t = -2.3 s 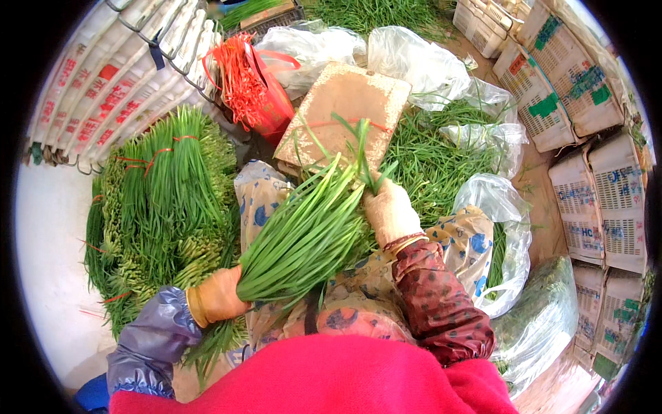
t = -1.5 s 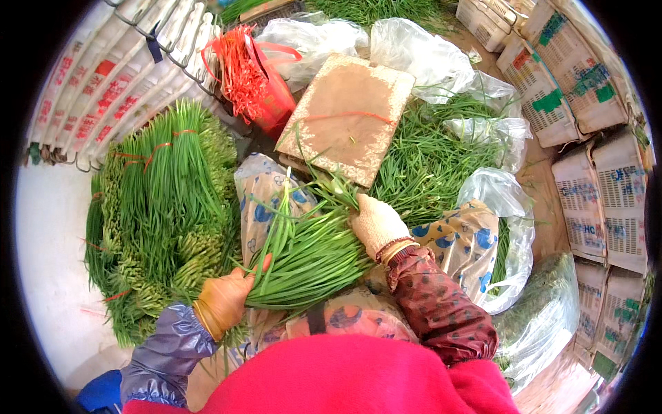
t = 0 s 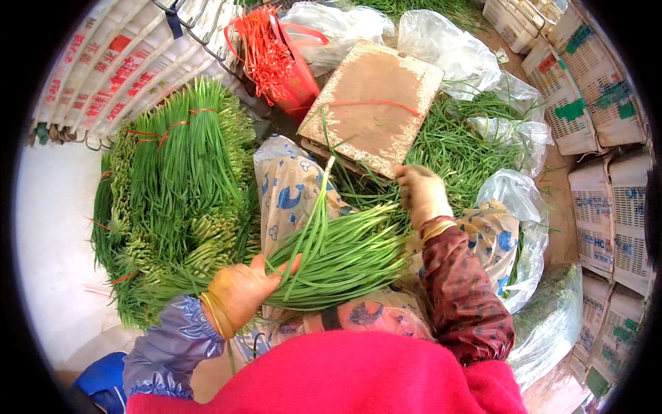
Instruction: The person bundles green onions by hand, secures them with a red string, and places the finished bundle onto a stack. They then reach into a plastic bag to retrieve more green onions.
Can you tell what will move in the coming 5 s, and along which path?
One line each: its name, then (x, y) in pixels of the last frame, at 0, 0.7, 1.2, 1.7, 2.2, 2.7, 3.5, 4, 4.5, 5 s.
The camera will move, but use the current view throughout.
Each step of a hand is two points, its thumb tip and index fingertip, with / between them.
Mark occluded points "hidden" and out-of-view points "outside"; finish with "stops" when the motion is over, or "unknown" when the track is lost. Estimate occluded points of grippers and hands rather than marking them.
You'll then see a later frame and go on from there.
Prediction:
bunch of green onions: (333, 259) (324, 257) (317, 209) stops
left hand: (258, 296)/(295, 258) (253, 275)/(276, 229) (258, 275)/(274, 250) (267, 272)/(283, 249) (268, 273)/(283, 251) (264, 272)/(282, 250) stops
right hand: (404, 172)/(398, 172) (358, 203)/(361, 217) (393, 160)/(391, 164) (475, 139)/(466, 138) (418, 145)/(414, 147) (355, 170)/(358, 148) (403, 198)/(400, 189) (423, 176)/(418, 184) (411, 178)/(410, 177) (391, 199)/(392, 203)

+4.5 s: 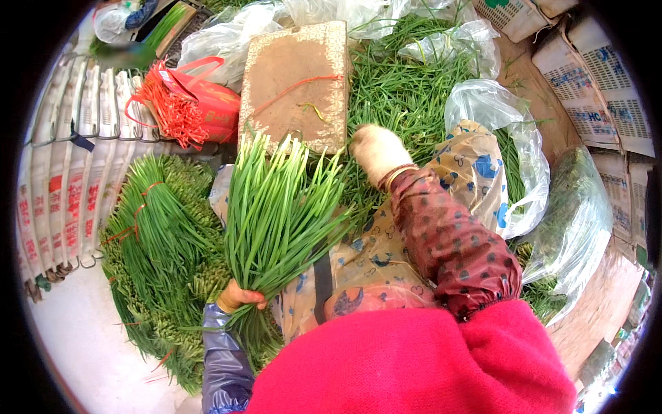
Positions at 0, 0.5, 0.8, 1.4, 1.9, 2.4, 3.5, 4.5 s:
bunch of green onions: (279, 217) (281, 218) (281, 217) (280, 219) (278, 219) (280, 218) (283, 145) (336, 236)
left hand: (260, 299)/(268, 276) (259, 300)/(270, 276) (261, 298)/(272, 272) (260, 299)/(268, 273) (261, 299)/(268, 272) (261, 299)/(269, 272) (257, 249)/(253, 191) (286, 344)/(304, 293)
right hand: (356, 146)/(358, 144) (344, 178)/(351, 179) (370, 148)/(378, 155) (382, 129)/(385, 132) (356, 214)/(340, 190) (355, 163)/(358, 182) (285, 200)/(267, 214) (355, 172)/(314, 172)

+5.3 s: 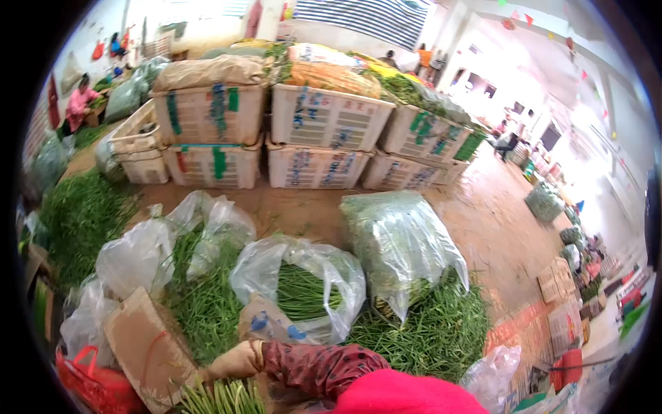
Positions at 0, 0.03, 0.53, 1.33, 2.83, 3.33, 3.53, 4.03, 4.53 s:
bunch of green onions: (219, 400) (220, 399) (224, 396) outside outside outside outside outside outside
left hand: (241, 409)/(203, 384) (240, 408)/(204, 383) outside/(222, 400) outside outside outside outside outside outside
right hand: (202, 375)/(212, 390) (205, 383)/(216, 391) (203, 345)/(199, 342) (219, 407)/(208, 393) (233, 395)/(229, 389) (222, 395)/(211, 388) (216, 391)/(206, 383) outside/(208, 413) (189, 365)/(184, 360)

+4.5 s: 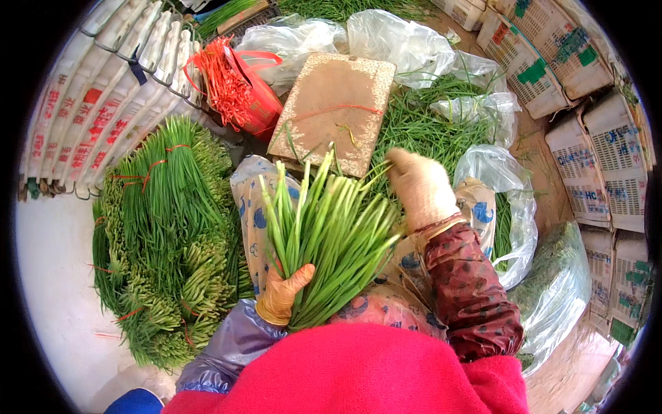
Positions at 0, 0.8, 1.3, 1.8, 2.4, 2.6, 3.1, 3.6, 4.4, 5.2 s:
bunch of green onions: (326, 243) (335, 247) (327, 236) (334, 248) (338, 243) (327, 241) (330, 249) (326, 249) (368, 236) (355, 264)
left hand: (312, 267)/(311, 248) (314, 269)/(322, 245) (294, 257)/(298, 228) (298, 247)/(330, 256) (318, 273)/(337, 212) (330, 247)/(338, 218) (322, 248)/(342, 196) (333, 223)/(341, 188) (379, 208)/(380, 182) (372, 260)/(386, 247)
right hand: (396, 166)/(395, 157) (410, 146)/(399, 135) (376, 214)/(372, 187) (392, 226)/(379, 159) (363, 208)/(371, 151) (356, 193)/(388, 142) (364, 193)/(363, 179) (355, 195)/(348, 174) (378, 213)/(372, 198) (372, 256)/(362, 203)

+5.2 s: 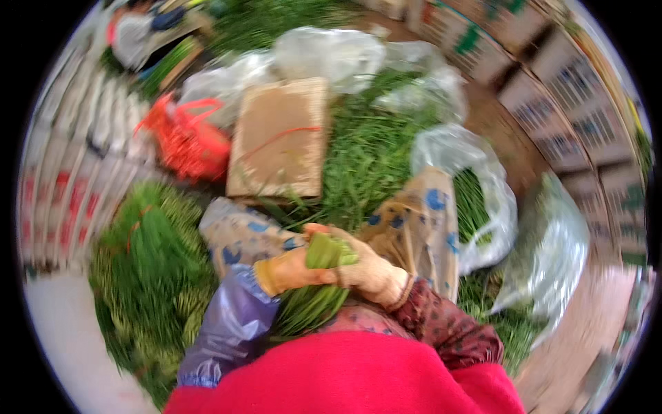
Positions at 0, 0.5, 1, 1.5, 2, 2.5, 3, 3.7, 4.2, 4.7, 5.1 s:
bunch of green onions: (316, 288) (310, 303) (330, 68) (238, 207) (288, 232) (228, 210) (321, 179) (391, 118) (403, 112) (395, 116) (332, 115)
red string: (277, 137) (277, 137) (277, 137) (277, 137) (277, 137) (277, 137) (277, 137) (277, 137) (275, 143) (267, 131) (231, 124)
left hand: (329, 281)/(345, 263) (335, 280)/(348, 262) (281, 263)/(271, 231) (209, 259)/(230, 106) (277, 203)/(298, 165) (237, 205)/(242, 186) (292, 183)/(273, 155) (292, 206)/(294, 201) (271, 151)/(266, 150) (286, 162)/(268, 146) (280, 183)/(260, 163)
right hand: (322, 279)/(308, 230) (317, 242)/(317, 238) outside (215, 122)/(204, 115) (208, 150)/(201, 122) (259, 268)/(268, 182) (312, 203)/(306, 184) (385, 127)/(385, 102) (390, 129)/(393, 106) (383, 139)/(385, 111) (325, 131)/(322, 117)

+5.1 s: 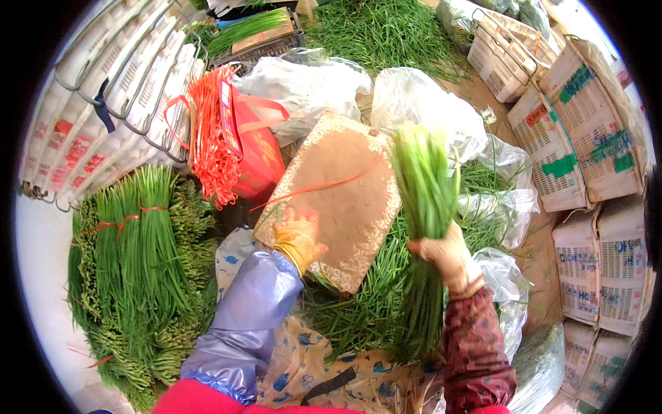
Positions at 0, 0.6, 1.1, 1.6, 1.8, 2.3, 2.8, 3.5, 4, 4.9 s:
bunch of green onions: (426, 228) (343, 194) (341, 234) (344, 247) (344, 249) (325, 251) (324, 254) (323, 256) (321, 245) (350, 239)
open clear plastic bag of green onions: (504, 295) (504, 295) (504, 295) (479, 320) (474, 327) stops
bunch of green onions: hidden hidden (488, 335) (488, 335) (488, 335) (477, 332) (471, 336) (469, 336) (470, 333) (459, 325)
left hand: (323, 252)/(310, 214) (337, 256)/(329, 219) (311, 231)/(316, 195) (323, 218)/(332, 195) (330, 214)/(339, 195) (310, 208)/(325, 192) (315, 209)/(329, 195) (324, 207)/(337, 195) (322, 209)/(332, 195) (345, 216)/(360, 197)
right hand: (410, 245)/(413, 220) (344, 211)/(356, 182) (399, 230)/(410, 204) (441, 365)/(445, 362) (439, 377)/(437, 377) (453, 374)/(473, 367) (446, 378)/(465, 375) (444, 381)/(463, 377) (442, 376)/(457, 375) (404, 336)/(414, 339)

